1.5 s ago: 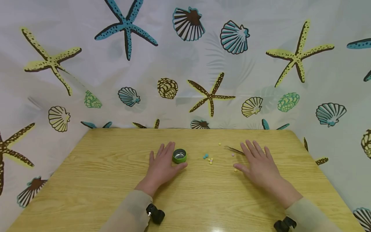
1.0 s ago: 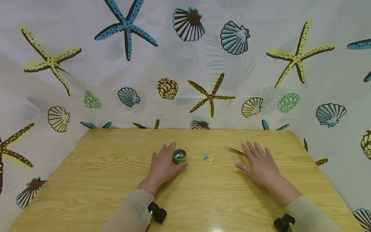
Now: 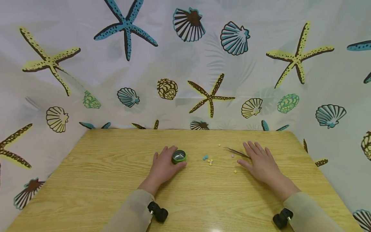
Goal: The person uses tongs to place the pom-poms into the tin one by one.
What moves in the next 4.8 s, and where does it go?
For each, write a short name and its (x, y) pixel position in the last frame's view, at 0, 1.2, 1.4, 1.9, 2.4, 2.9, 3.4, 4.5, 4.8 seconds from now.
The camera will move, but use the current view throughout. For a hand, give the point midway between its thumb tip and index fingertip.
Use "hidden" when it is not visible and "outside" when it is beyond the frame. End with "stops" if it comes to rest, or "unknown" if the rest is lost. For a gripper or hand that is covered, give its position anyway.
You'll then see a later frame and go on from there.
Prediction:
small green tin: (179, 157) (185, 163) (186, 165) (187, 166) (188, 166) (188, 166) (188, 167) hidden hidden
left hand: (173, 151) (178, 157) (179, 158) stops

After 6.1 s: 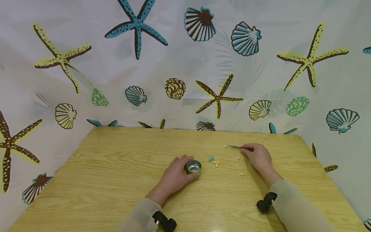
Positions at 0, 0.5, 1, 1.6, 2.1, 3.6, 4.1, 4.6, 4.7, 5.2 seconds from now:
metal tweezers: (241, 148) (241, 147) (242, 147) (230, 152) (217, 159) (225, 153) (227, 154) stops
yellow pom-pom: (225, 146) (226, 146) (226, 144) (213, 151) (200, 160) hidden hidden hidden hidden hidden
right hand: (226, 145) (228, 144) (228, 144) (217, 149) (205, 155) (213, 150) (215, 151) stops

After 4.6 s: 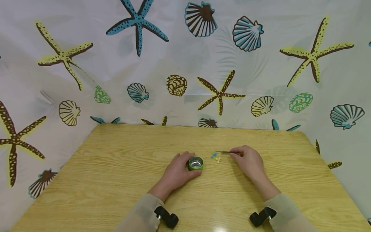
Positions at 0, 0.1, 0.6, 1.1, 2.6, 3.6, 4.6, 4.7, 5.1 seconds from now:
metal tweezers: (229, 153) (229, 153) (229, 153) (230, 150) (214, 157) (214, 159) (220, 153) (223, 151) (227, 151)
blue pom-pom: (214, 155) (214, 155) (216, 154) (216, 151) (198, 161) (197, 164) hidden hidden hidden
right hand: (217, 149) (217, 149) (217, 149) (218, 146) (202, 154) (203, 155) (208, 149) (210, 148) (214, 148)

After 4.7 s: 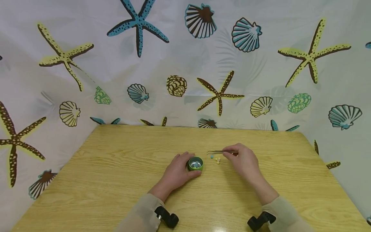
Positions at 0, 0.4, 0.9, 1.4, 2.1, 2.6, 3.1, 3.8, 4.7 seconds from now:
metal tweezers: (223, 151) (227, 151) (227, 153) (227, 154) (228, 153) (225, 151) (217, 155) (215, 158) (215, 161)
blue pom-pom: (212, 157) (212, 157) (212, 157) (212, 157) (213, 157) (208, 153) (201, 158) (199, 163) hidden
right hand: (210, 148) (214, 148) (214, 150) (214, 151) (216, 150) (212, 148) (206, 151) (204, 155) (203, 157)

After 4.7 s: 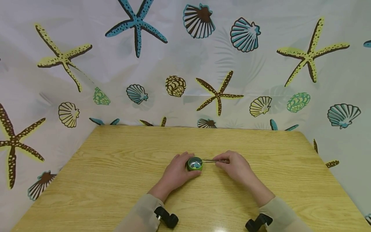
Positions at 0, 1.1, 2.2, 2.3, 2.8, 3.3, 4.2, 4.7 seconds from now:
metal tweezers: (214, 161) (222, 149) (244, 142) (248, 143) (258, 148) (258, 150) stops
right hand: (202, 157) (208, 147) (230, 139) (233, 140) (240, 145) (241, 147) (238, 147) (236, 147)

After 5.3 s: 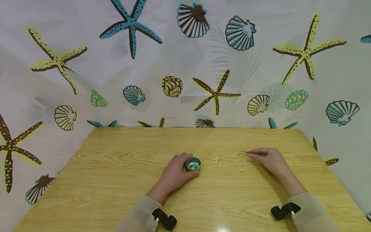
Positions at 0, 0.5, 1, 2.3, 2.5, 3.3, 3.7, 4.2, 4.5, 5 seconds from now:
metal tweezers: (253, 153) (252, 153) (252, 153) (234, 148) (227, 150) (212, 159) (211, 159) (223, 153) (233, 152) (249, 156)
pink pom-pom: (239, 154) (237, 154) (237, 154) (219, 148) (212, 151) (196, 161) hidden hidden hidden hidden
right hand: (232, 150) (231, 150) (231, 151) (216, 146) (210, 148) (196, 156) (196, 156) (205, 151) (214, 149) (227, 152)

